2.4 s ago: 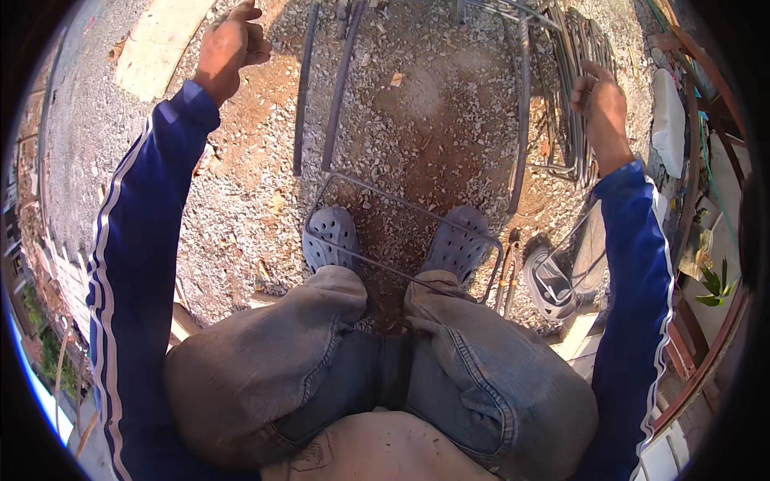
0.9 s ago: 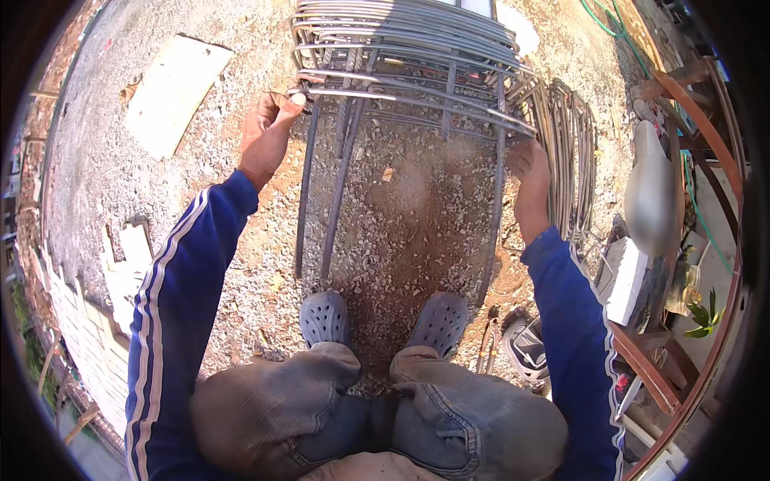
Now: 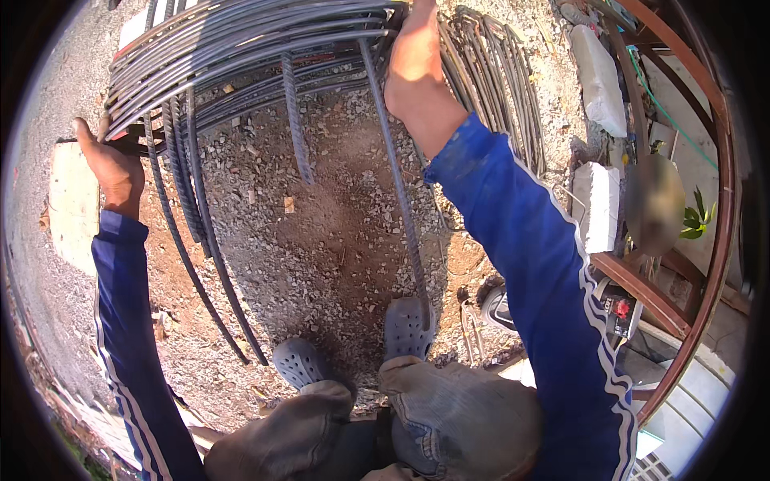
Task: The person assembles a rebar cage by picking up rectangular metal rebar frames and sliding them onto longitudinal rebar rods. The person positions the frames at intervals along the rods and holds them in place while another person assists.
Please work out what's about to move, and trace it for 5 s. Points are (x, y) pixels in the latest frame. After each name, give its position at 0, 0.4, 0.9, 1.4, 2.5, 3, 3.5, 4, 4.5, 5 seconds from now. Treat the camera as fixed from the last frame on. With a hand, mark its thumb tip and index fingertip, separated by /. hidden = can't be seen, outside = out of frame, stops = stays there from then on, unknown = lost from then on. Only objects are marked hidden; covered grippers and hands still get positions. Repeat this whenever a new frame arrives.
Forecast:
bundle of rectangular rebar frames: (493, 90) (493, 90) (485, 102) (515, 143) (406, 382) (401, 381) (420, 355) (422, 349) (418, 348) (423, 354)
tangled bunch of rebar frames: hidden hidden hidden hidden (464, 316) (442, 225) (572, 209) (555, 228) (515, 255) (531, 270)
rectangular rebar frame: hidden hidden hidden hidden hidden hidden (422, 328) (413, 328) (402, 331) (428, 348)
left hand: (81, 124)/(116, 102) (120, 205)/(136, 195) (144, 233)/(154, 211) (103, 288)/(119, 247) (384, 438)/(383, 395) (378, 434)/(383, 402) (376, 398)/(377, 363) (378, 394)/(367, 367) (394, 395)/(381, 356) (383, 404)/(381, 356)
right hand: (426, 6)/(399, 18) (488, 96)/(506, 95) (504, 148)/(526, 138) (572, 220)/(572, 218) (450, 400)/(432, 389) (408, 211)/(412, 216) (618, 182)/(608, 181) (580, 200)/(577, 201) (569, 223)/(570, 236) (594, 235)/(589, 248)

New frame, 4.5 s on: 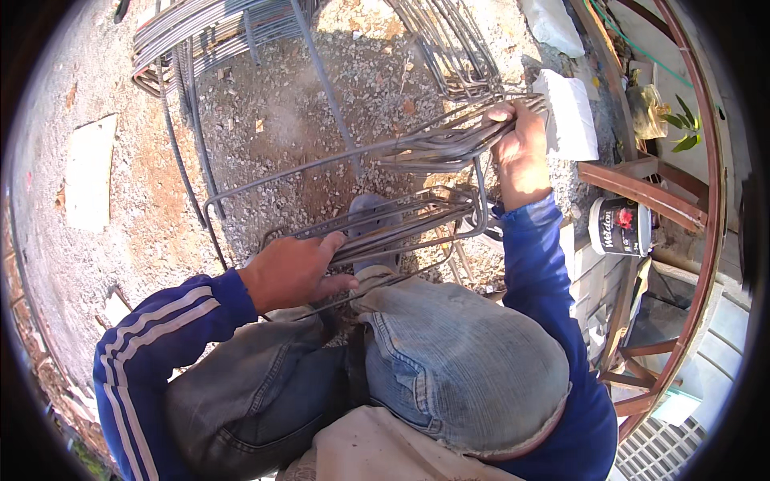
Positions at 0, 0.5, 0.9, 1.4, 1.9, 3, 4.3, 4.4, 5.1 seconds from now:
bundle of rectangular rebar frames: (373, 231) (374, 230) (365, 224) (339, 275) stops
tangled bunch of rebar frames: (463, 135) (479, 140) (502, 146) (542, 126) (475, 99) (501, 33) (595, 64) (597, 66) (574, 71)
rectangular rebar frame: (349, 204) (374, 216) (391, 196) (407, 149) (291, 138) (231, 96) (300, 130) (300, 140) (344, 235)
left hand: (348, 283)/(334, 242) (334, 292)/(331, 235) (324, 263)/(317, 239) (294, 164)/(291, 130) (263, 198)/(140, 148) (361, 166)/(212, 150) (394, 189)/(296, 165) (392, 197)/(294, 175) (332, 178)/(314, 180)
right hand: (513, 99)/(513, 105) (538, 98)/(532, 104) (564, 116)/(565, 122) (573, 92)/(577, 104) (525, 46)/(528, 53) (509, 4)/(480, 24) (639, 131)/(550, 129) (648, 133)/(563, 128) (633, 108)/(578, 107)

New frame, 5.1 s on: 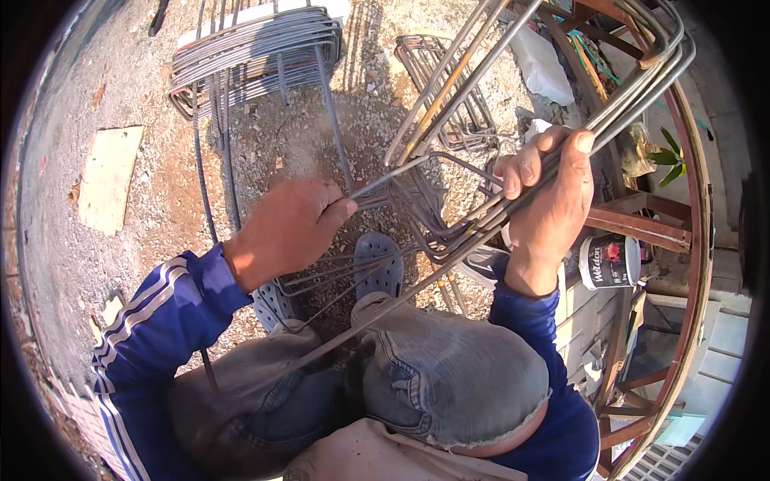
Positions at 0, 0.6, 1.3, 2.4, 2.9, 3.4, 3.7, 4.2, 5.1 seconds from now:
tangled bunch of rebar frames: (535, 120) (539, 126) (471, 240) (461, 234) (457, 225) (459, 234) (462, 227) (446, 218) (514, 234)
rectangular rebar frame: (355, 259) (354, 229) (380, 252) (349, 251) (372, 254) (377, 245) (383, 268) (397, 268) (383, 236)
left hand: (350, 209)/(332, 211) (325, 179)/(313, 177) (366, 245)/(352, 240) (339, 248)/(337, 237) (359, 269)/(362, 260) (374, 264)/(368, 255) (373, 286)/(370, 282) (394, 283)/(390, 286) (336, 262)/(347, 261)
right hand: (586, 141)/(542, 148) (592, 154)/(571, 159) (547, 268)/(550, 271) (482, 239)/(488, 260) (479, 226)/(478, 242) (481, 220)/(487, 242) (483, 211)/(490, 217) (405, 266)/(425, 247) (471, 256)/(487, 226)

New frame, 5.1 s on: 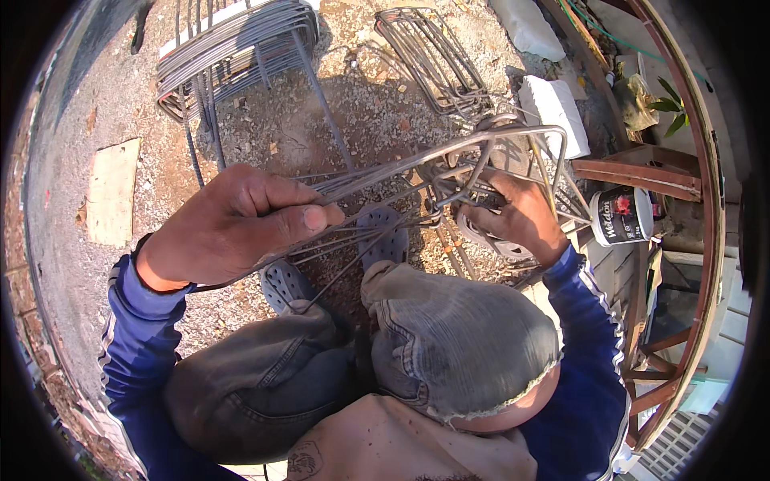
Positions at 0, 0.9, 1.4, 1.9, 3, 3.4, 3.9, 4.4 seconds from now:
tangled bunch of rebar frames: (505, 180) (504, 179) (531, 171) (411, 180) stops
rectangular rebar frame: (361, 192) (362, 255) (265, 266) (305, 176) (234, 191) (198, 164) (239, 207) (239, 193)
rectangular rebar frame: hidden hidden hidden hidden (273, 63) (348, 46) (232, 78) (205, 79)
left hand: (315, 222)/(330, 223) (352, 237)/(348, 212) (301, 278)/(309, 262) (257, 210)/(266, 198) (176, 213)/(190, 226) (155, 210)/(162, 217) (179, 238)/(183, 233) (175, 232)/(185, 228)
right hand: (469, 213)/(482, 180) (496, 229)/(485, 202) (533, 172)/(532, 164) (418, 139)/(401, 140) (402, 202)/(403, 178) (320, 7)/(328, 14) (302, 45)/(293, 43) (272, 35)/(266, 66)

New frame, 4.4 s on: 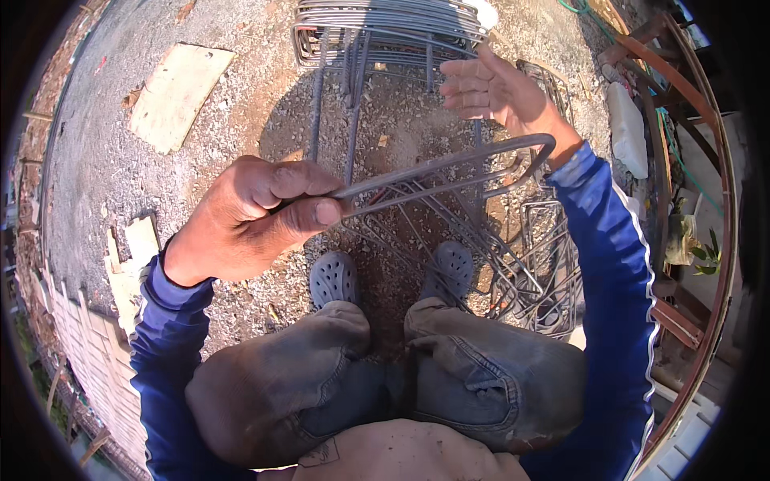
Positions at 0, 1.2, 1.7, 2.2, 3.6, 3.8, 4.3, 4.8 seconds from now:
bundle of rectangular rebar frames: (433, 234) (433, 234) (430, 237) (416, 262) (428, 309) (433, 307) (422, 290) (429, 236)
rectangular rebar frame: (391, 192) (408, 91) (411, 110) stops
rectangular rebar frame: hidden hidden hidden hidden (534, 140) (589, 142) (436, 165) (420, 210)
left hand: (336, 215)/(337, 209) (357, 235)/(360, 202) (355, 279)/(348, 261) (361, 250)/(341, 209) (355, 342)/(363, 323) (367, 316)/(365, 319) (361, 256)/(368, 236) (320, 215)/(334, 211)
right hand: (488, 54)/(449, 70) (437, 61)/(434, 46) (480, 264)/(489, 269) (483, 318)/(503, 312) (588, 210)/(576, 223) (649, 200)/(612, 210) (483, 206)/(463, 227) (454, 264)/(459, 253)

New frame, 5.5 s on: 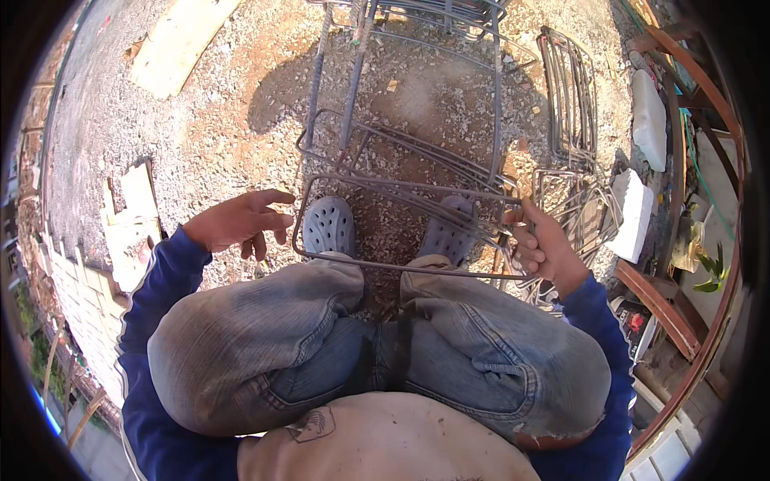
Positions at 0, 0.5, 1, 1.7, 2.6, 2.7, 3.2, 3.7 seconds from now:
rectangular rebar frame: (411, 226) (396, 209) (403, 192) (401, 151) (381, 183) (387, 141) (394, 161) (368, 173)
left hand: (287, 218)/(290, 202) (87, 198)/(83, 189) (288, 182)/(289, 172) (287, 87)/(284, 89) (236, 188)/(253, 174) (162, 184)/(223, 164) (432, 347)/(488, 290) (368, 299)/(387, 254)
right hand: (528, 196)/(505, 221) (503, 184)/(479, 202) (511, 181)/(497, 194) (479, 180)/(491, 165) (529, 182)/(524, 158) (567, 107)/(549, 90) (339, 61)/(341, 57) (336, 171)/(329, 188)

